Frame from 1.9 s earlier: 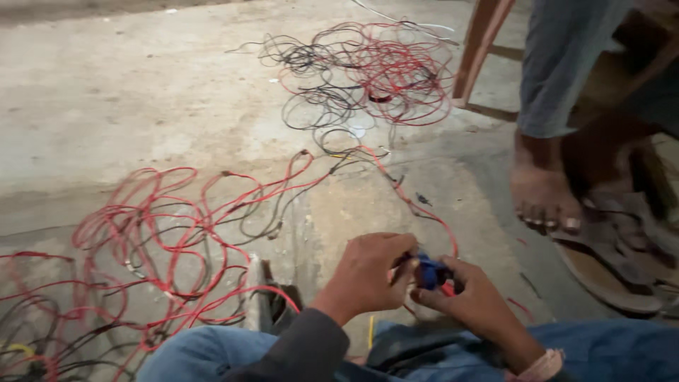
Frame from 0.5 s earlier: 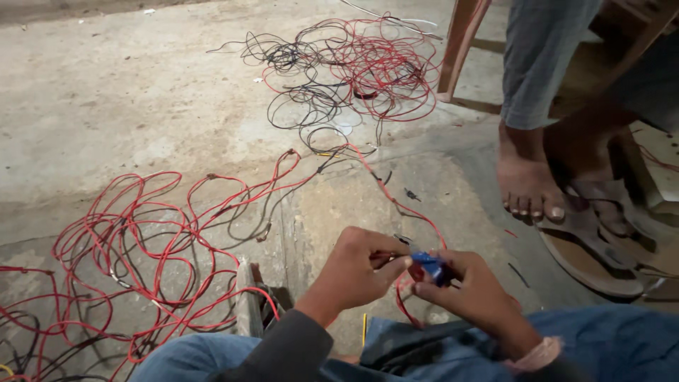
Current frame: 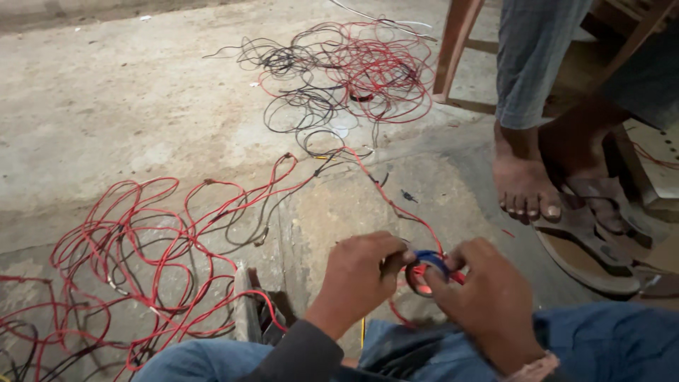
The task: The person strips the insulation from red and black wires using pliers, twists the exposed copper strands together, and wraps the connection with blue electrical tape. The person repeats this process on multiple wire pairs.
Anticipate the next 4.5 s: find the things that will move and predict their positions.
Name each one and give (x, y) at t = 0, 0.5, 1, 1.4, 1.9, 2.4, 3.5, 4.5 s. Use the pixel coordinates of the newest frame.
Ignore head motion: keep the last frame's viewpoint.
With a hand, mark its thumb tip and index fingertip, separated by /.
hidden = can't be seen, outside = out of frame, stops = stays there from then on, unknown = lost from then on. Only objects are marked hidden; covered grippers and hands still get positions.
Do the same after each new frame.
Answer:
blue electrical tape roll: (426, 273) (435, 260) (421, 273) (426, 269) (458, 238) (429, 263) (434, 265) (434, 266)
long red spliced wire: (403, 256) (399, 248) (399, 257) (403, 253) (417, 257) (401, 238) (408, 246) (405, 249)
left hand: (410, 256)/(405, 256) (391, 266)/(394, 249) (388, 271)/(391, 261) (399, 258)/(401, 251) (408, 264)/(418, 249) (401, 247)/(400, 241) (412, 254)/(404, 252) (410, 248)/(406, 250)
right hand: (432, 272)/(455, 266) (436, 277)/(431, 266) (413, 284)/(416, 278) (424, 268)/(446, 262) (478, 251)/(447, 234) (427, 264)/(438, 253) (436, 261)/(462, 250) (442, 264)/(461, 249)

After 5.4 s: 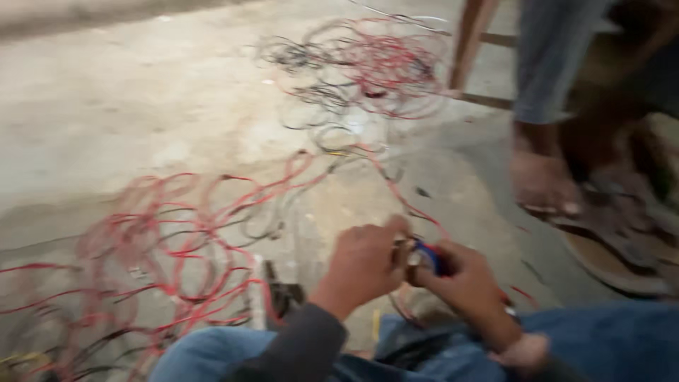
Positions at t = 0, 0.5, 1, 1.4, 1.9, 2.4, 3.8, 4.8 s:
blue electrical tape roll: (426, 260) (427, 264) (415, 260) (434, 275) hidden hidden (503, 227) (504, 184)
long red spliced wire: (407, 243) (399, 248) (395, 242) (404, 249) (415, 250) (363, 211) (414, 213) (246, 267)
left hand: (405, 249)/(404, 241) (411, 251)/(409, 242) (413, 244)/(399, 236) (416, 249)/(413, 250) (404, 251)/(393, 264) (353, 209)/(344, 217) (62, 275)/(51, 268) (236, 269)/(236, 267)
right hand: (409, 271)/(421, 258) (444, 263)/(440, 259) (423, 275)/(421, 266) (441, 248)/(429, 276) (417, 279)/(418, 300) (387, 300)/(397, 279) (482, 212)/(491, 197) (268, 288)/(269, 268)

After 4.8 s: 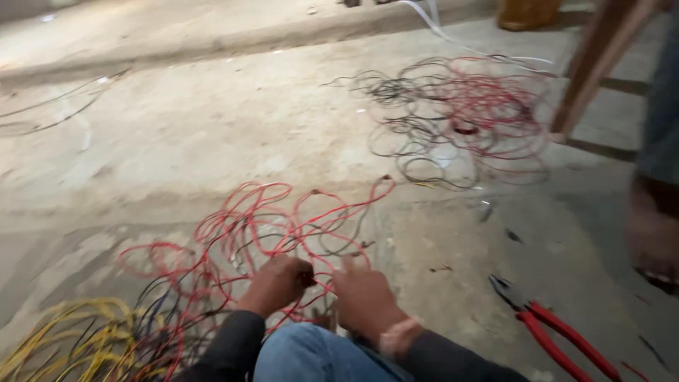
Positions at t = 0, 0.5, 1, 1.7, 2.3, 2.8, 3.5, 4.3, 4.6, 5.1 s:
blue electrical tape roll: (633, 244) (635, 223) (607, 267) (575, 273) (615, 268) (590, 310) stops
red-handled pliers: (533, 316) (533, 316) (533, 316) (533, 316) (533, 316) (524, 318) (499, 280) (514, 276) stops
long red spliced wire: (321, 278) (451, 215) (476, 246) (486, 256) (482, 246) (473, 230) (464, 228) (482, 251) (480, 249) (478, 245)
left hand: (312, 277)/(312, 276) (434, 250)/(423, 249) (449, 257)/(456, 251) (464, 256)/(464, 253) (467, 247)/(468, 261) (461, 233)/(459, 240) (459, 231)/(449, 232) (471, 256)/(467, 258) (472, 254)/(467, 256) (469, 250)/(467, 251)
right hand: (339, 303)/(342, 284) (584, 215)/(591, 204) (576, 264)/(568, 254) (527, 268)/(526, 261) (574, 267)/(574, 266) (526, 339)/(546, 320) (499, 334)/(475, 299) (499, 330)/(484, 311) (505, 332)/(483, 308) (506, 332)/(490, 308)

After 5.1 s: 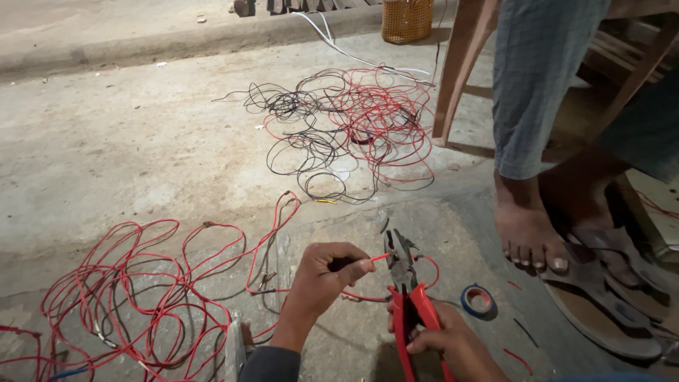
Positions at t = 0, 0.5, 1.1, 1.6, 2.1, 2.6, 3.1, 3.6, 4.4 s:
red-handled pliers: (407, 291) (407, 296) (414, 298) (407, 300) (401, 306) (413, 297) stops
long red spliced wire: (379, 258) (381, 265) (385, 267) (365, 240) (379, 250) (389, 263) (390, 267) (387, 264) (393, 269)
left hand: (371, 265)/(369, 266) (375, 273)/(373, 273) (376, 274)/(376, 273) (359, 249)/(361, 254) (373, 255)/(368, 258) (384, 270)/(378, 270) (385, 274)/(378, 275) (386, 269)/(383, 265) (387, 274)/(390, 268)
right hand: (415, 338)/(401, 315) (398, 320)/(393, 314) (387, 316)/(403, 333) (400, 335)/(401, 336) (412, 341)/(398, 331) (419, 331)/(409, 321) (421, 330)/(411, 315) (423, 329)/(416, 316) (424, 329)/(422, 313)

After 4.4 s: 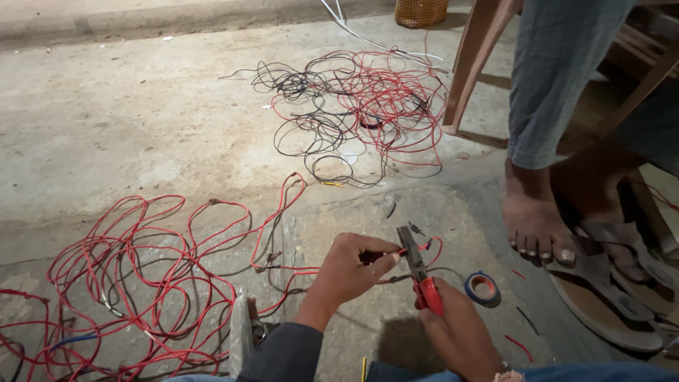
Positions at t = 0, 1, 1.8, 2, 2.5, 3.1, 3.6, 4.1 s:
red-handled pliers: (420, 279) (425, 279) (423, 278) (429, 278) (426, 276) (435, 270) stops
long red spliced wire: (398, 254) (401, 250) (388, 234) (372, 220) (381, 217) (390, 223) (411, 245) (413, 245)
left hand: (392, 259)/(395, 253) (399, 256)/(403, 248) (386, 236)/(388, 231) (370, 223)/(368, 222) (370, 232)/(377, 217) (377, 239)/(386, 233) (405, 246)/(398, 247) (410, 251)/(400, 251)
right hand: (426, 314)/(424, 298) (411, 292)/(418, 313) (411, 306)/(409, 311) (426, 320)/(408, 307) (444, 321)/(405, 293) (426, 322)/(398, 289) (427, 314)/(431, 296) (439, 315)/(434, 294)

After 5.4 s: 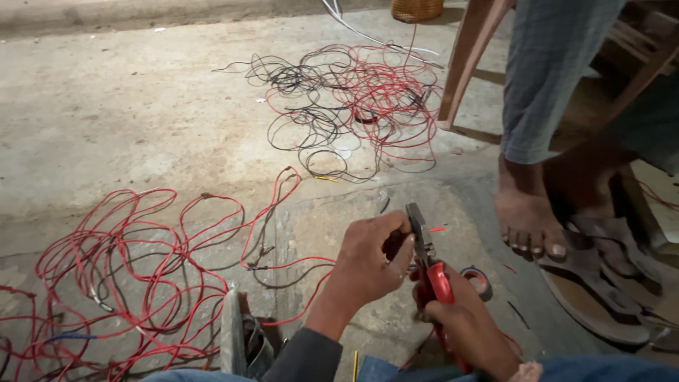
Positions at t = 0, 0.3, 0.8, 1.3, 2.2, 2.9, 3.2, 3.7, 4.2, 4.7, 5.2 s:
red-handled pliers: (429, 265) (434, 266) (424, 262) (428, 257) (463, 271) (502, 282) (464, 298) (479, 279) (491, 268) (465, 254) (433, 272)
long red spliced wire: (410, 235) (340, 259) (387, 247) (367, 242) (408, 253) (355, 237) (260, 218) (320, 255) (390, 250) (378, 206) (411, 238)
left hand: (412, 239)/(404, 236) (415, 247)/(413, 237) (368, 296)/(404, 296) (417, 244)/(399, 242) (454, 260)/(408, 269) (414, 241)/(361, 227) (308, 226)/(291, 211) (383, 330)/(386, 313) (408, 292)/(409, 285) (369, 221)/(367, 217) (406, 253)/(404, 244)
right hand: (430, 311)/(419, 289) (434, 312)/(422, 291) (419, 295)/(414, 281) (427, 305)/(417, 266) (456, 288)/(449, 277) (493, 266)/(490, 267) (467, 279)/(465, 283) (483, 258)/(456, 251) (496, 260)/(464, 251) (456, 281)/(447, 263) (430, 308)/(425, 292)

